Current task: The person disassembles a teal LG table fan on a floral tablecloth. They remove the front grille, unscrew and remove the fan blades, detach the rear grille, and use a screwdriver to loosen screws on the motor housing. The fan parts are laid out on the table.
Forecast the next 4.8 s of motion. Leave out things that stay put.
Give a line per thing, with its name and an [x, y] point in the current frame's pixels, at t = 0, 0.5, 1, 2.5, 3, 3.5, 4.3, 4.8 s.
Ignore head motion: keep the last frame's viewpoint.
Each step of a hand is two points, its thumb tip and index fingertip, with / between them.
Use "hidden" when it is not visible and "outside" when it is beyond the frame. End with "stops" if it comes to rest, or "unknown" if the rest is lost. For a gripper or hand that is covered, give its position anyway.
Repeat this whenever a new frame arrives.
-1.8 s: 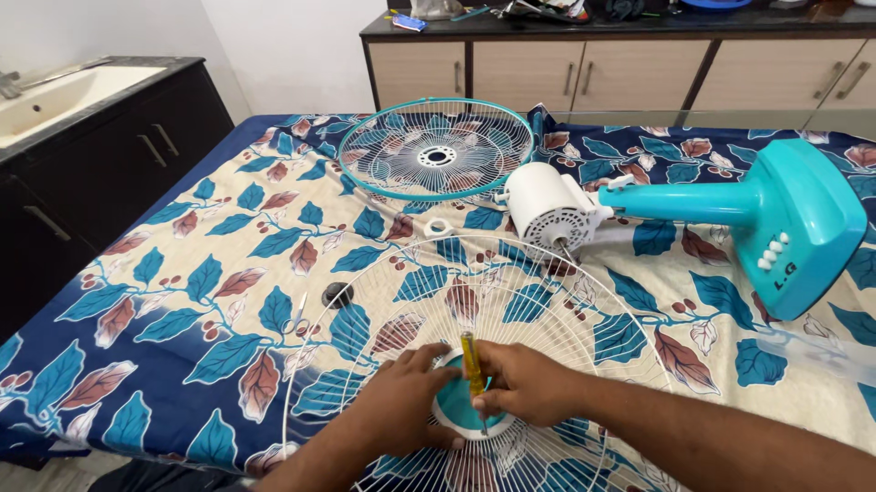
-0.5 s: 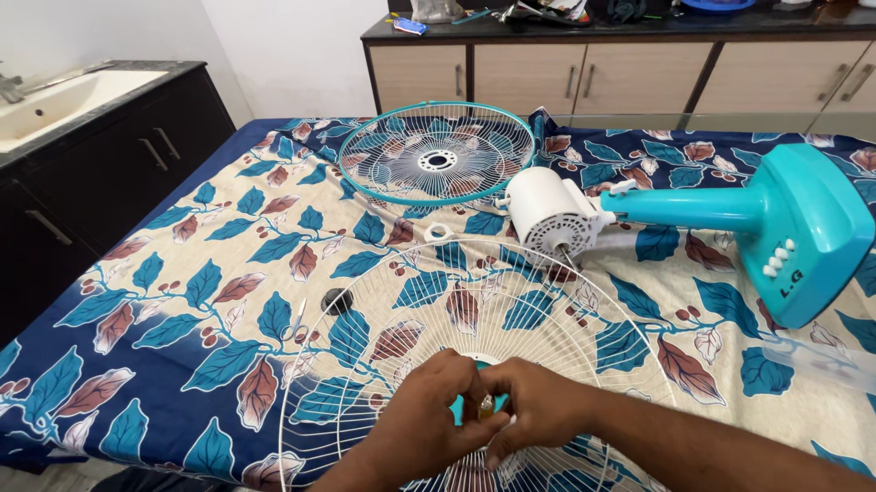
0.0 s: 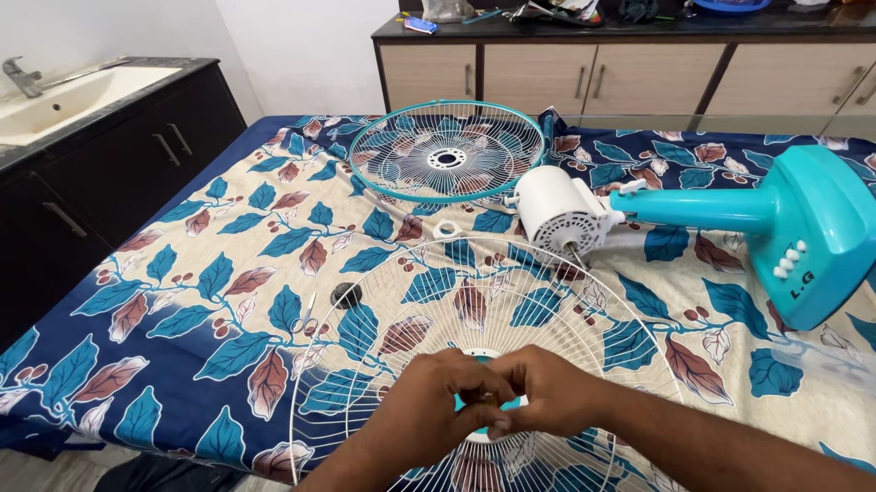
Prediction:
yellow screwdriver: [489, 399] [496, 406] [499, 401] [647, 300] [640, 305] [594, 314] [520, 329] [514, 325]
white wire fan grille: [482, 396] [482, 396] [482, 396] [480, 397] [480, 397] [445, 365] [234, 270] [264, 234]
teal round grille cap: [479, 398] [479, 398] [479, 398] [479, 398] [479, 398] [479, 398] [478, 384] [469, 375]
left hand: [507, 427]/[508, 401] [501, 424]/[509, 404] [501, 416]/[507, 390] [468, 385]/[472, 365] [323, 370]/[305, 377] [264, 347]/[280, 352] [179, 347]/[193, 359] [278, 287]/[289, 297]
right hand: [489, 431]/[487, 414] [500, 434]/[491, 421] [503, 436]/[492, 414] [627, 293]/[613, 319] [623, 314]/[616, 329] [603, 249]/[587, 272] [510, 362]/[521, 356] [505, 354]/[502, 347]

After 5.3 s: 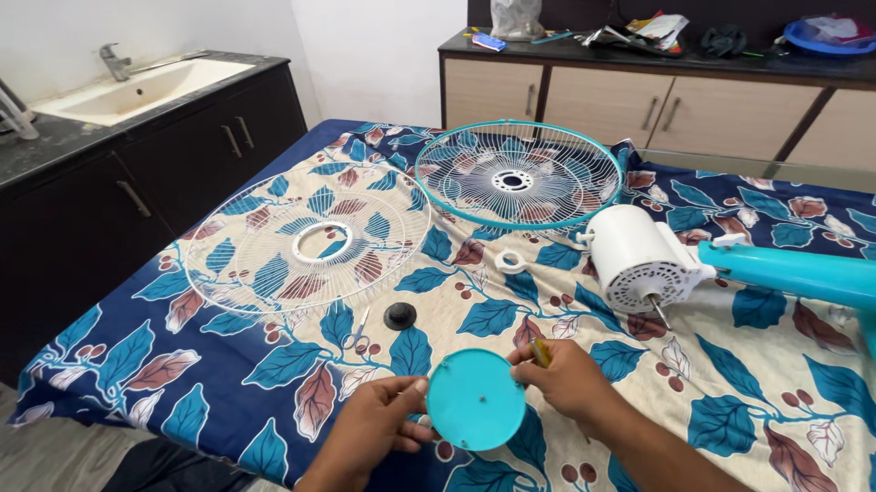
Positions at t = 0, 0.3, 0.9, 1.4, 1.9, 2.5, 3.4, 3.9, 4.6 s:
yellow screwdriver: [541, 354] [525, 356] [525, 366] [564, 382] [777, 352] [810, 364] [831, 361] [860, 377] [660, 369]
teal round grille cap: [475, 399] [405, 377] [286, 355] [287, 352] [360, 327] stops
teal LG fan body with white motor: [810, 276] [810, 276] [810, 276] [810, 276] [810, 276] [813, 272] [830, 290] [832, 286] [824, 285]
left hand: [418, 387]/[427, 388] [369, 382]/[369, 373] [255, 368]/[236, 370] [266, 361]/[238, 355] [582, 338]/[584, 341] [647, 291]/[655, 322] [635, 327]/[636, 352] [636, 343]/[631, 361] [646, 373]/[632, 351]
right hand: [516, 372]/[512, 369] [495, 360]/[496, 367] [492, 372]/[496, 377] [575, 334]/[545, 347] [801, 330]/[773, 344] [788, 384]/[789, 377] [800, 379]/[805, 376] [834, 389]/[838, 389] [662, 388]/[655, 372]

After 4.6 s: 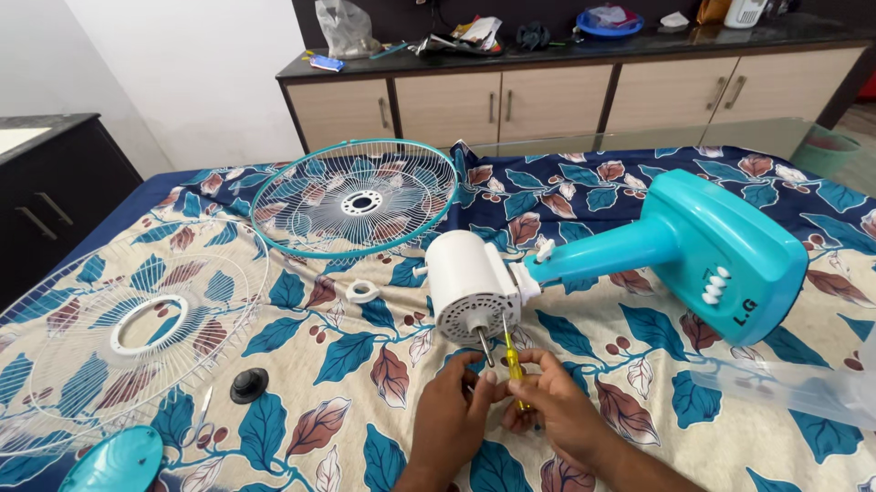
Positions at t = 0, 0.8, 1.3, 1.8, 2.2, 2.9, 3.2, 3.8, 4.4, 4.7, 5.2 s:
left hand: [492, 377]/[481, 357] [520, 412]/[483, 354] [524, 423]/[481, 351] [522, 421]/[479, 353] [526, 421]/[480, 357] [527, 416]/[469, 370] [514, 386]/[481, 410] [524, 404]/[516, 402] [525, 399]/[529, 404] [519, 394]/[520, 400] [516, 398]/[523, 400]
right hand: [517, 382]/[512, 365] [520, 378]/[511, 369] [521, 380]/[518, 367] [522, 381]/[519, 371] [522, 383]/[520, 370] [535, 371]/[507, 378] [522, 378]/[511, 377] [525, 351]/[507, 370] [516, 358]/[501, 369] [515, 356]/[505, 363] [519, 368]/[502, 362]

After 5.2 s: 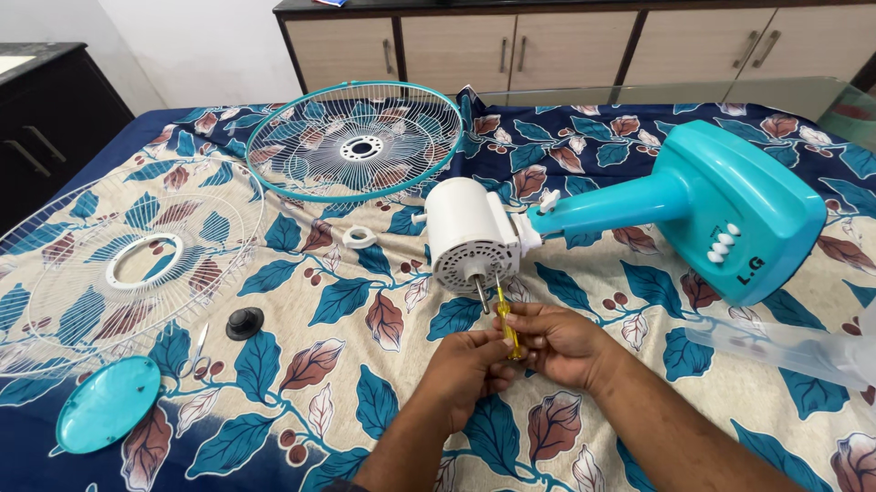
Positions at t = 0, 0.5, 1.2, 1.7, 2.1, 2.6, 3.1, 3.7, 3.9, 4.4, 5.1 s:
left hand: [508, 344]/[515, 347] [505, 342]/[504, 340] [510, 336]/[507, 347] [510, 345]/[518, 348] [505, 343]/[508, 340] [508, 345]/[505, 338] [520, 348]/[506, 336] [506, 351]/[487, 334] [500, 344]/[489, 331] [512, 350]/[495, 329] [512, 351]/[488, 326]

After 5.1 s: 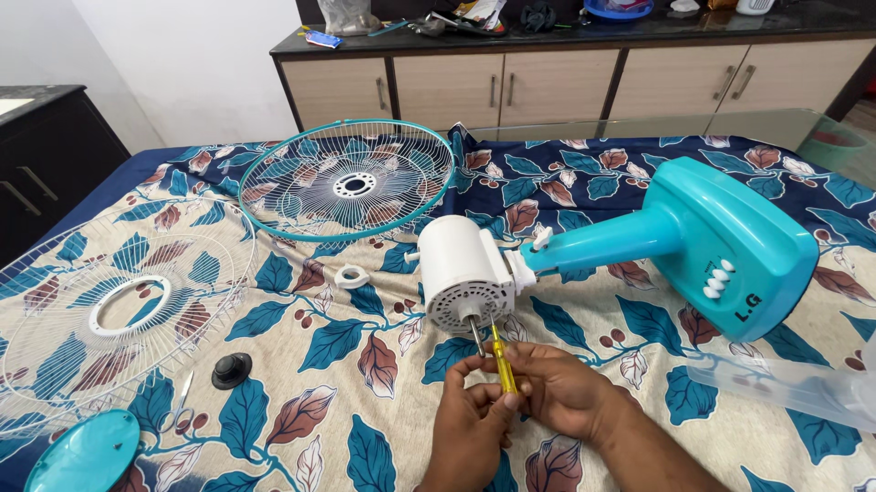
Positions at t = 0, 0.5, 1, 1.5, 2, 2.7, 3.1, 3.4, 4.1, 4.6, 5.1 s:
yellow screwdriver: [502, 364] [504, 361] [505, 359] [504, 362] [505, 361] [506, 362] [508, 362] [513, 360] [517, 367] [483, 367] [466, 327]
left hand: [513, 395]/[487, 367] [523, 398]/[479, 356] [523, 396]/[478, 353] [521, 399]/[462, 349] [517, 394]/[463, 352] [520, 400]/[465, 351] [521, 398]/[469, 352] [522, 401]/[472, 352] [466, 354]/[492, 334] [469, 369]/[489, 317] [474, 377]/[486, 316]
right hand: [516, 348]/[493, 355] [508, 356]/[495, 351] [508, 360]/[496, 348] [503, 358]/[488, 351] [505, 361]/[492, 353] [502, 357]/[483, 346] [512, 349]/[487, 346] [512, 352]/[496, 347] [520, 348]/[496, 357] [483, 361]/[473, 370] [475, 354]/[459, 351]

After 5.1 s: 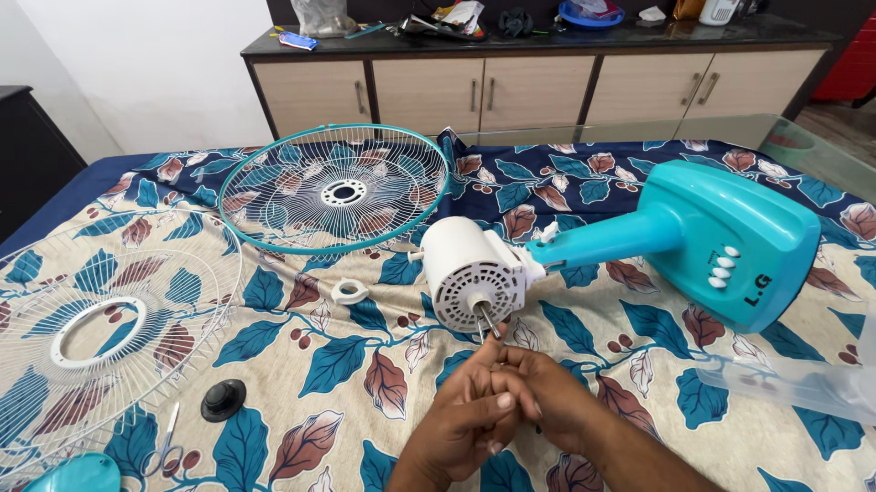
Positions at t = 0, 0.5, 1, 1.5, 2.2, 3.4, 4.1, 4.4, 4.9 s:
yellow screwdriver: [483, 338] [483, 338] [486, 341] [495, 379] [484, 392] [479, 377] stops
teal LG fan body with white motor: [616, 238] [616, 240] [618, 240] [630, 250] stops
left hand: [507, 393]/[507, 325] [512, 394]/[511, 328] [511, 395]/[513, 334] [502, 371]/[501, 368] [509, 430]/[478, 416] [497, 416]/[479, 420] [504, 425]/[467, 412] [492, 410]/[464, 423] [502, 415]/[466, 412]
right hand: [496, 366]/[476, 364] [497, 368]/[481, 369] [501, 372]/[484, 363] [495, 367]/[485, 365] [483, 372]/[474, 376] [469, 380]/[474, 374] [469, 379]/[471, 373] [471, 376]/[472, 376] [474, 369]/[475, 371]

